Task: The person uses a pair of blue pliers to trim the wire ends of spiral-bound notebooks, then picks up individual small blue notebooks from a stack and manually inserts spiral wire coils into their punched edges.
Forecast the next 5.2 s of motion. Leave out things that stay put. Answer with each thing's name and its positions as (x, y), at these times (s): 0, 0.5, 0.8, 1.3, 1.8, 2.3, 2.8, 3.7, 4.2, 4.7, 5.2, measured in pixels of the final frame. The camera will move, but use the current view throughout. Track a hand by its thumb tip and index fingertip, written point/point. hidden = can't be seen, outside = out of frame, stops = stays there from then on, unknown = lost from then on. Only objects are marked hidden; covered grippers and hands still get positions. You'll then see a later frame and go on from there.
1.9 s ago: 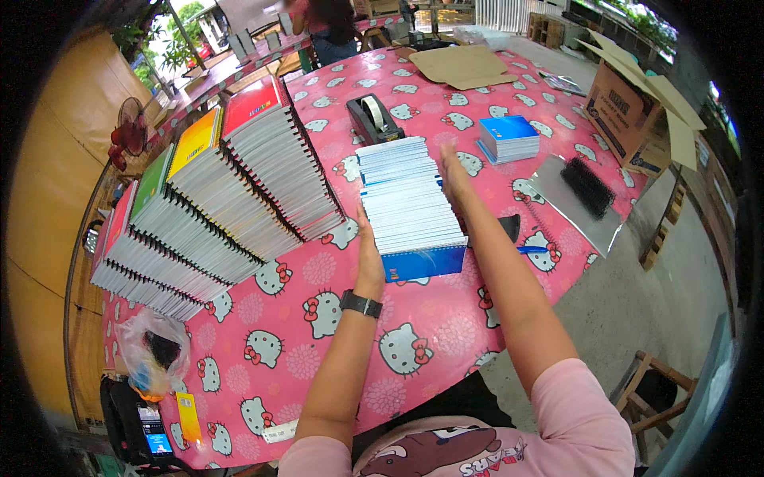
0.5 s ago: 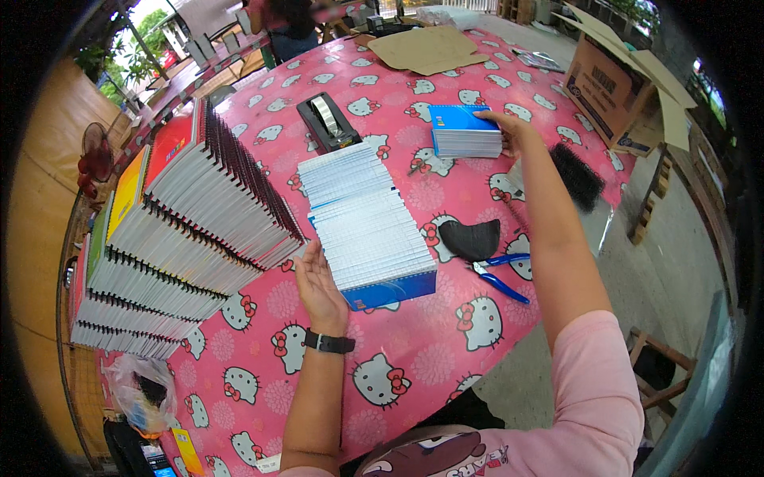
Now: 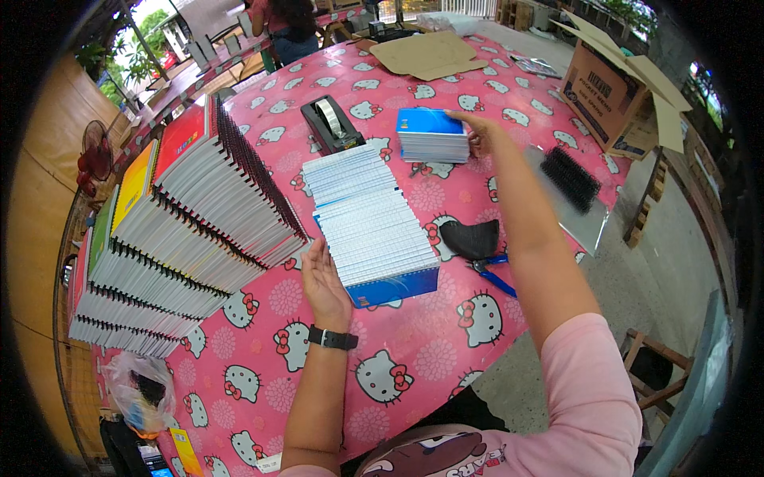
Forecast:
small stack of blue unbound notebooks: (432, 135) (407, 133) (405, 134) (408, 133) (444, 115) (400, 311) (395, 317) stops
small blue notebook: hidden hidden hidden hidden hidden hidden hidden (381, 364) (370, 376) (370, 370) (374, 379)
black spiral wire coil: hidden hidden hidden hidden hidden hidden hidden hidden hidden (533, 211) (449, 357)
left hand: (300, 253)/(322, 237) (313, 248)/(332, 232) (316, 247)/(333, 229) (320, 246)/(336, 227) (314, 239)/(327, 224) (295, 294)/(308, 262) (374, 324)/(330, 271) (367, 374)/(358, 354) (349, 375)/(330, 357) (373, 373)/(384, 361) (396, 385)/(395, 374)
right hand: (449, 110)/(462, 135) (421, 106)/(444, 133) (420, 104)/(436, 127) (416, 106)/(428, 123) (458, 119)/(476, 94) (422, 328)/(448, 251) (420, 313)/(467, 246) (407, 363)/(404, 351) (387, 358)/(390, 348) (525, 202)/(528, 193) (449, 362)/(436, 348)

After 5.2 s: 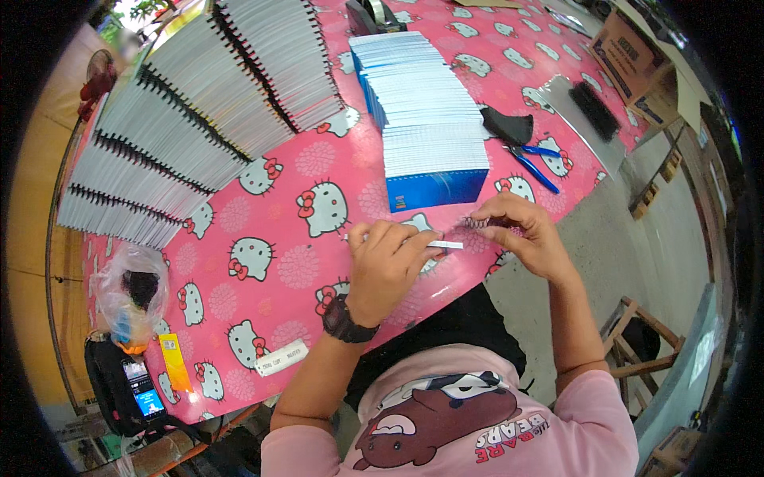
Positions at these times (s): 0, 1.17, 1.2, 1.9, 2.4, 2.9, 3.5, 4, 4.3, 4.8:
black spiral wire coil: (489, 223) (491, 225) (492, 226) (485, 245) (481, 250) (499, 249) (489, 248) (491, 249) (490, 255) (485, 277)
left hand: (431, 253)/(433, 235) (430, 242)/(431, 227) (430, 243)/(431, 228) (429, 247)/(426, 237) (428, 249)/(425, 238) (434, 249)/(431, 240) (452, 252)/(451, 231) (452, 251)/(453, 235) (453, 259)/(452, 242) (457, 264)/(449, 249)
right hand: (489, 230)/(477, 211) (481, 231)/(470, 218) (480, 230)/(470, 217) (468, 241)/(463, 230) (464, 248)/(458, 234) (466, 258)/(458, 239) (463, 254)/(461, 228) (462, 255)/(467, 234) (502, 173)/(500, 173) (478, 134)/(502, 115)

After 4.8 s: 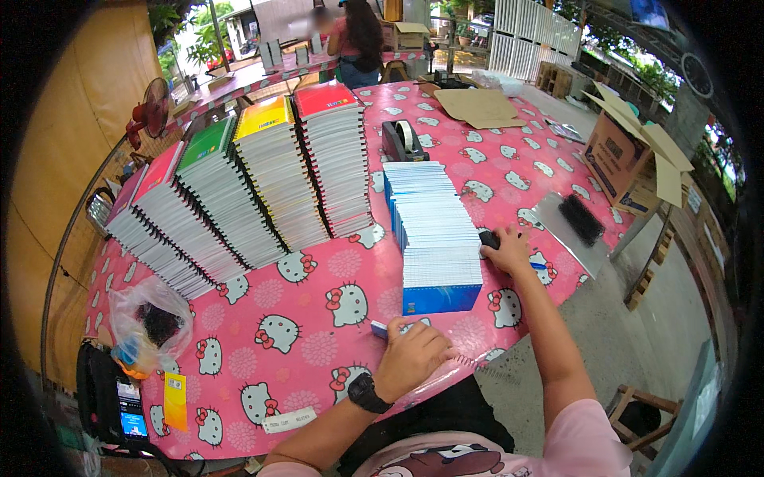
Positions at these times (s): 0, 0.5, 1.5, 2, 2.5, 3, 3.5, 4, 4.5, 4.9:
small blue notebook: (412, 341) (412, 342) (420, 347) (417, 352) (432, 362) (431, 361) (432, 363) (428, 346) (437, 346) (424, 358)
black rubber pad: (495, 241) (516, 285) (478, 359) (457, 349) (461, 362) (447, 345) (438, 338) (512, 296) stops
black spiral wire coil: (475, 367) (472, 366) (467, 376) (446, 377) (467, 385) (445, 371) (440, 363) (439, 333) (449, 337) (433, 347)
left hand: (453, 358)/(448, 345) (452, 367)/(446, 348) (443, 374)/(444, 346) (421, 362)/(404, 317) (427, 365)/(412, 339) (422, 366)/(411, 341) (425, 369)/(411, 342) (411, 330)/(406, 320) (438, 346)/(424, 337) (429, 352)/(412, 345)
right hand: (478, 252)/(499, 234) (515, 295)/(507, 263) (483, 376)/(458, 360) (453, 363)/(449, 346) (470, 364)/(455, 354) (444, 362)/(439, 349) (433, 351)/(432, 335) (498, 307)/(515, 288) (433, 349)/(438, 326) (423, 358)/(430, 342)

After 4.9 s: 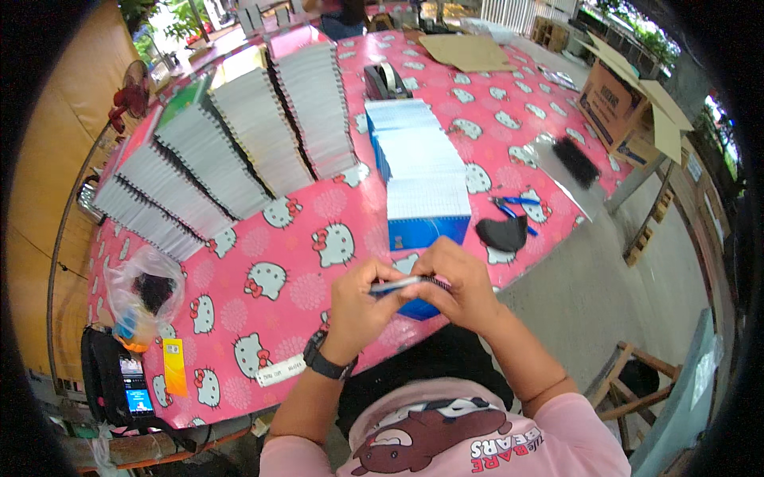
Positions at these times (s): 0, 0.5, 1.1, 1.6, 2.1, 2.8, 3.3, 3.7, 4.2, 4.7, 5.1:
small blue notebook: (409, 293) (387, 288) (297, 267) stops
small blue notebook: hidden hidden (425, 231) (414, 264) (418, 273) (408, 262) (401, 264) (396, 265) (398, 265) (399, 270) (396, 274)
black spiral wire coil: (418, 281) (384, 281) (277, 273) stops
black spiral wire coil: hidden hidden hidden hidden hidden (565, 157) (474, 253) (467, 266) (470, 270) (473, 274) (471, 293)
left hand: (415, 287)/(396, 280) (388, 278)/(365, 248) (297, 272)/(277, 263) (430, 273)/(445, 243) (414, 280)/(430, 269) (412, 271)/(428, 257) (419, 270)/(422, 256) (417, 268)/(419, 258) (419, 269)/(421, 260) (427, 276)/(424, 261) (443, 288)/(437, 274)
right hand: (408, 292)/(414, 274) (389, 287)/(383, 265) (452, 222)/(450, 205) (444, 264)/(443, 250) (546, 154)/(548, 152) (562, 158)/(562, 147) (462, 256)/(460, 240) (458, 261)/(453, 246) (453, 270)/(444, 258) (453, 269)/(444, 237) (499, 230)/(525, 211)

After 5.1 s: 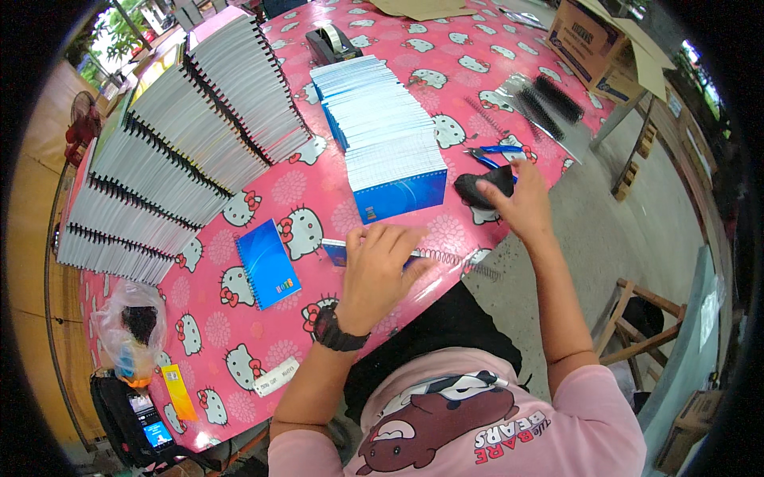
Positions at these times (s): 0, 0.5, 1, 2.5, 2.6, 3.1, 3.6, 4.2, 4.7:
small blue notebook: (372, 254) (385, 266) (388, 267) (400, 264) (400, 266) (402, 264) (405, 262) (387, 258) (371, 274)
black rubber pad: (483, 187) (473, 233) (464, 245) (418, 241) (420, 237) (439, 219) (470, 212) stops
black spiral wire coil: (460, 262) (474, 278) (475, 276) (431, 268) (425, 267) (409, 260) (414, 248) (388, 247) (360, 259)
loose blue notebook cover: hidden hidden hidden (400, 198) (400, 198) (400, 198) (455, 177) stops
left hand: (427, 261)/(418, 247) (410, 279)/(396, 262) (414, 278)/(403, 259) (399, 268)/(369, 250) (399, 269)/(369, 250) (399, 268)/(368, 250) (384, 251)/(372, 240) (376, 258)/(366, 251) (367, 266)/(348, 253)
right hand: (481, 184)/(507, 160) (493, 234)/(468, 227) (479, 244)/(456, 236) (423, 242)/(422, 233) (419, 240)/(420, 229) (437, 245)/(445, 209) (469, 216)/(480, 195) (375, 268)/(374, 242) (365, 276)/(357, 252)

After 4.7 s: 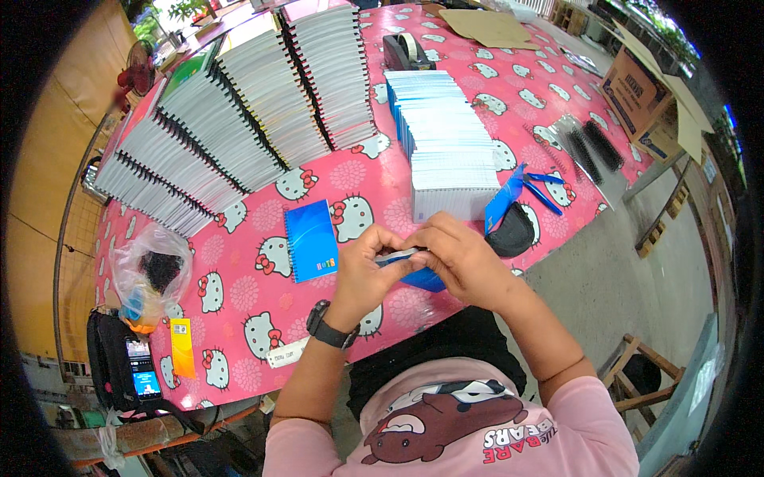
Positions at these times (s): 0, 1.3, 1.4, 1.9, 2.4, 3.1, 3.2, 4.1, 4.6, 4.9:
small blue notebook: (415, 268) (283, 247) stops
small blue notebook: hidden (451, 212) (446, 212) (431, 213) (444, 236) (433, 247) (437, 246) (435, 253) stops
black rubber pad: (511, 233) (506, 245) (510, 249) (509, 160) stops
black spiral wire coil: (408, 253) (297, 252) stops
black spiral wire coil: (544, 149) (544, 149) (544, 149) (544, 149) (544, 149) (530, 217) (529, 226) (509, 267) (514, 284) (509, 282)
loose blue notebook cover: (504, 198) (481, 206) (454, 202) stops
left hand: (416, 259)/(401, 244) (427, 219)/(422, 201) (422, 219)/(419, 201) (407, 221)/(397, 199) (437, 237)/(442, 209) (443, 257)/(462, 243) (445, 257)/(464, 244) (472, 266)/(477, 247) (474, 280)/(472, 262) (471, 281)/(468, 263)
right hand: (417, 266)/(415, 243) (509, 241)/(518, 214) (517, 238)/(524, 216) (505, 203)/(513, 181) (454, 239)/(460, 231) (523, 206)/(516, 188) (517, 225)/(508, 211) (497, 266)/(489, 227) (516, 182)/(517, 142) (500, 188)/(498, 153)

